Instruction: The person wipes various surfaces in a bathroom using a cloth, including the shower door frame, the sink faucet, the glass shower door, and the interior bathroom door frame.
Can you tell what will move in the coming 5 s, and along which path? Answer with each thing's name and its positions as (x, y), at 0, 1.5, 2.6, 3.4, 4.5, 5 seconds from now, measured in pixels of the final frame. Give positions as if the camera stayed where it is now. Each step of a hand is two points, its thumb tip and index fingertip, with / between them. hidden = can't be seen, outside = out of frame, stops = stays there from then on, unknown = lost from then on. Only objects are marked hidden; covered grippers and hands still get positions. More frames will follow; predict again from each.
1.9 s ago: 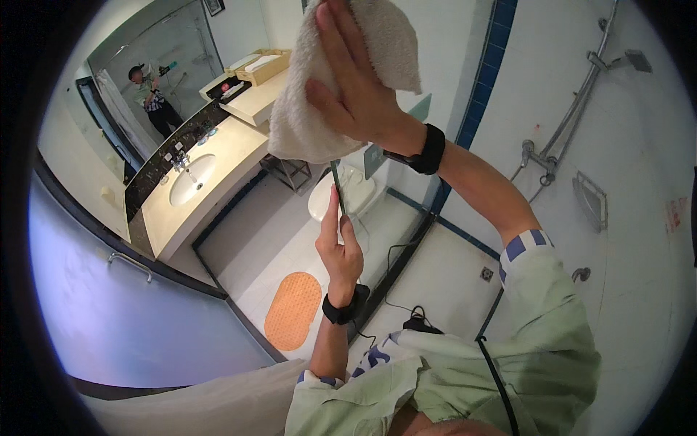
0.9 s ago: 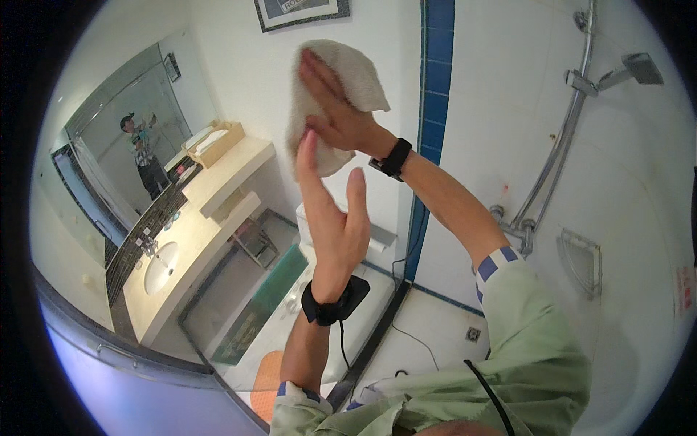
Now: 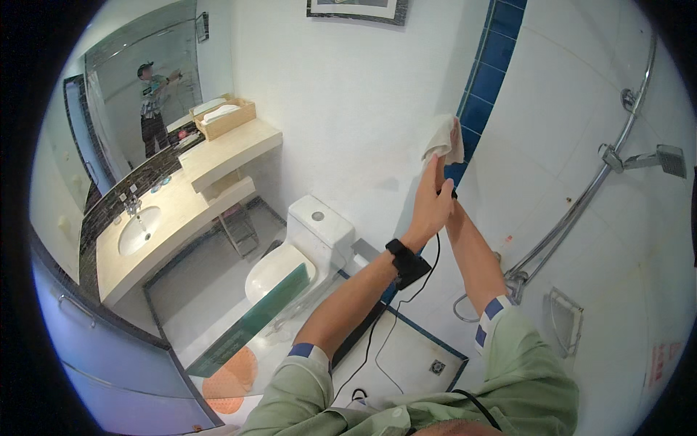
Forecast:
white cloth: (444, 140) (249, 334) (435, 169) (368, 254) (274, 355) (355, 284)
left hand: (453, 182)/(436, 157) (269, 388)/(251, 364) (427, 200)/(430, 195) (372, 310)/(362, 279) (269, 390)/(279, 384) (340, 303)/(357, 306)
right hand: (429, 127)/(454, 105) (244, 348)/(219, 328) (411, 178)/(424, 156) (351, 281)/(374, 255) (281, 338)/(262, 341) (355, 280)/(338, 281)

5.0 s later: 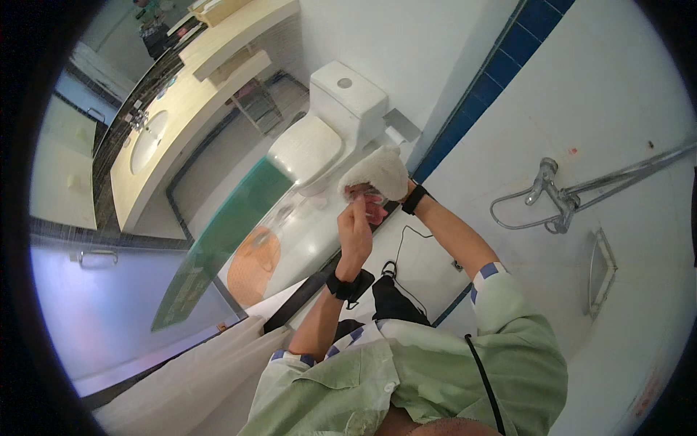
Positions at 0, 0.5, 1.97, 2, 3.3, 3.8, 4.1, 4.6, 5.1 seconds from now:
white cloth: (377, 172) (461, 96) (293, 269) (294, 270) (437, 122) (426, 144) (385, 176) (308, 256) (289, 286)
left hand: (354, 195)/(376, 200) (461, 119)/(460, 118) (279, 315)/(278, 302) (278, 314)/(276, 301) (431, 149)/(422, 132) (405, 180)/(398, 169) (369, 224)/(368, 214) (280, 291)/(293, 286) (270, 302)/(277, 300)
right hand: (378, 167)/(356, 166) (454, 106)/(441, 108) (271, 295)/(286, 265) (271, 294)/(289, 262) (423, 113)/(438, 109) (418, 139)/(420, 136) (374, 172)/(375, 167) (290, 253)/(289, 255) (273, 284)/(270, 288)

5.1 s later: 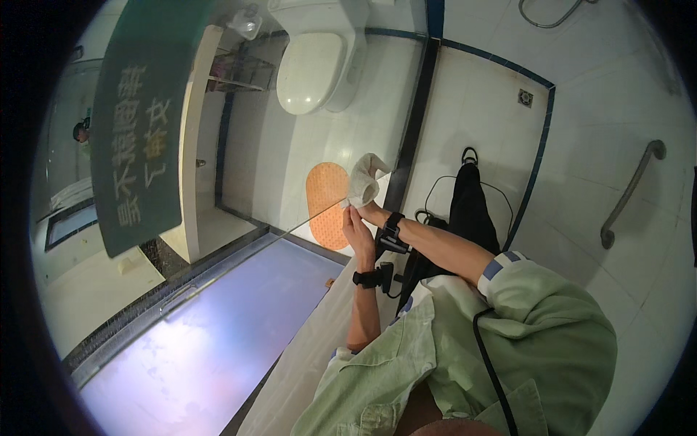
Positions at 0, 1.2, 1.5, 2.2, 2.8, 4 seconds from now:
white cloth: (365, 180) (382, 11) outside (382, 74) (360, 209) (396, 112)
left hand: (351, 206)/(358, 202) (376, 27)/(367, 24) outside (398, 86)/(392, 82) (355, 228)/(360, 224) (394, 174)/(387, 151)
right hand: (346, 188)/(345, 196) (363, 9)/(356, 17) outside (368, 74)/(370, 86) (345, 222)/(348, 227) (381, 111)/(386, 104)

